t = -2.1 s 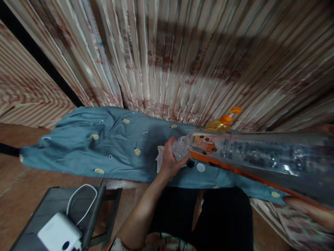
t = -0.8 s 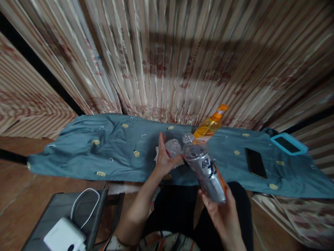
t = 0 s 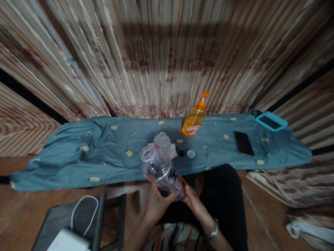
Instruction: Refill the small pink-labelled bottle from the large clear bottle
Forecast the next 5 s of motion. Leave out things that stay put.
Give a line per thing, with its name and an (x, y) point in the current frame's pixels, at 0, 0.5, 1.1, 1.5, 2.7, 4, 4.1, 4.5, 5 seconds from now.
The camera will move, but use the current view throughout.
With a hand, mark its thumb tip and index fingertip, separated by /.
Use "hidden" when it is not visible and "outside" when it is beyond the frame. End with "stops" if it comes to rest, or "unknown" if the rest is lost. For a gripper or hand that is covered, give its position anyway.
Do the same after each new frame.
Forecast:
large clear bottle with orange label: (164, 174) (171, 178) (178, 176) (179, 178) (134, 170) (129, 133) stops
white bottle cap: (191, 153) (191, 154) (199, 166) (195, 171) hidden (123, 120) stops
black bottle cap: (181, 153) (181, 153) (181, 153) (181, 153) (181, 153) (181, 153) (181, 153) (181, 154) (168, 133)
left hand: (176, 191)/(166, 181) (174, 195)/(164, 174) (170, 193)/(165, 171) (165, 194)/(165, 172) (136, 182)/(129, 159) (143, 144)/(125, 135) unknown
right hand: (181, 184)/(175, 180) (188, 152)/(192, 147) (198, 174)/(191, 158) (197, 180)/(190, 168) (146, 163)/(138, 160) (173, 130)/(176, 127) (180, 142)/(182, 138) (178, 155)/(180, 150) (167, 138)/(165, 130)

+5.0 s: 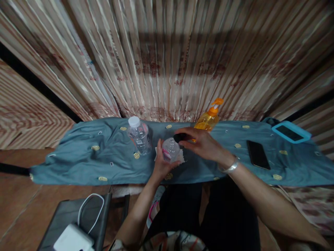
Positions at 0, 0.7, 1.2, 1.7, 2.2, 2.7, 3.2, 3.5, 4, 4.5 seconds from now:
black bottle cap: (178, 138) (171, 140) (170, 139) (171, 142) (169, 141) (170, 142) (171, 140) (168, 139) (172, 139) (172, 141)
white paper tissue: (178, 160) (178, 160) (178, 160) (178, 160) (178, 160) (178, 160) (176, 162) (177, 165) (190, 158) (172, 143)
left hand: (179, 162)/(160, 139) (178, 158)/(165, 141) (178, 158)/(165, 141) (178, 158)/(166, 142) (178, 158)/(166, 142) (178, 158)/(167, 142) (177, 157)/(165, 141) (176, 156)/(163, 140) (178, 156)/(166, 141) (178, 160)/(168, 143)
right hand: (177, 143)/(175, 135) (169, 146)/(169, 138) (171, 146)/(173, 140) (170, 148)/(169, 140) (168, 147)/(171, 141) (168, 148)/(170, 143) (174, 152)/(177, 146) (177, 159)/(180, 157) (185, 152)/(184, 148) (168, 132)/(167, 133)

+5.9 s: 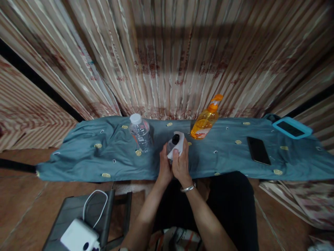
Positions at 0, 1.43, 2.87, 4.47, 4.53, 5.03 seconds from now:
small pink-labelled bottle: (174, 148) (173, 148) (166, 146) (165, 148) (164, 147) (164, 141)
black bottle cap: (175, 139) (173, 138) (168, 139) (164, 139) (163, 138) (162, 132)
white paper tissue: (177, 143) (171, 135) (171, 138) (172, 169) (173, 170) (175, 160)
left hand: (175, 155)/(168, 144) (162, 139)/(166, 133) (177, 152)/(158, 137) (177, 150)/(162, 137) (175, 149)/(159, 136) (178, 144)/(160, 131)
right hand: (171, 148)/(178, 137) (176, 133)/(174, 133) (173, 135)/(170, 136) (166, 155)/(165, 154) (166, 155)/(165, 154) (178, 154)/(182, 146)

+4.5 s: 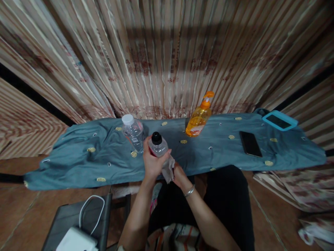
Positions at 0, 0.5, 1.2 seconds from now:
small pink-labelled bottle: (158, 147) (158, 142) (198, 134)
black bottle cap: (157, 138) (156, 133) (202, 124)
white paper tissue: (169, 170) (169, 160) (169, 160)
left hand: (170, 148)/(153, 136) (172, 143)/(154, 131) (204, 143)/(192, 127)
right hand: (162, 155)/(161, 155) (173, 154)/(177, 145) (193, 140)/(193, 138)

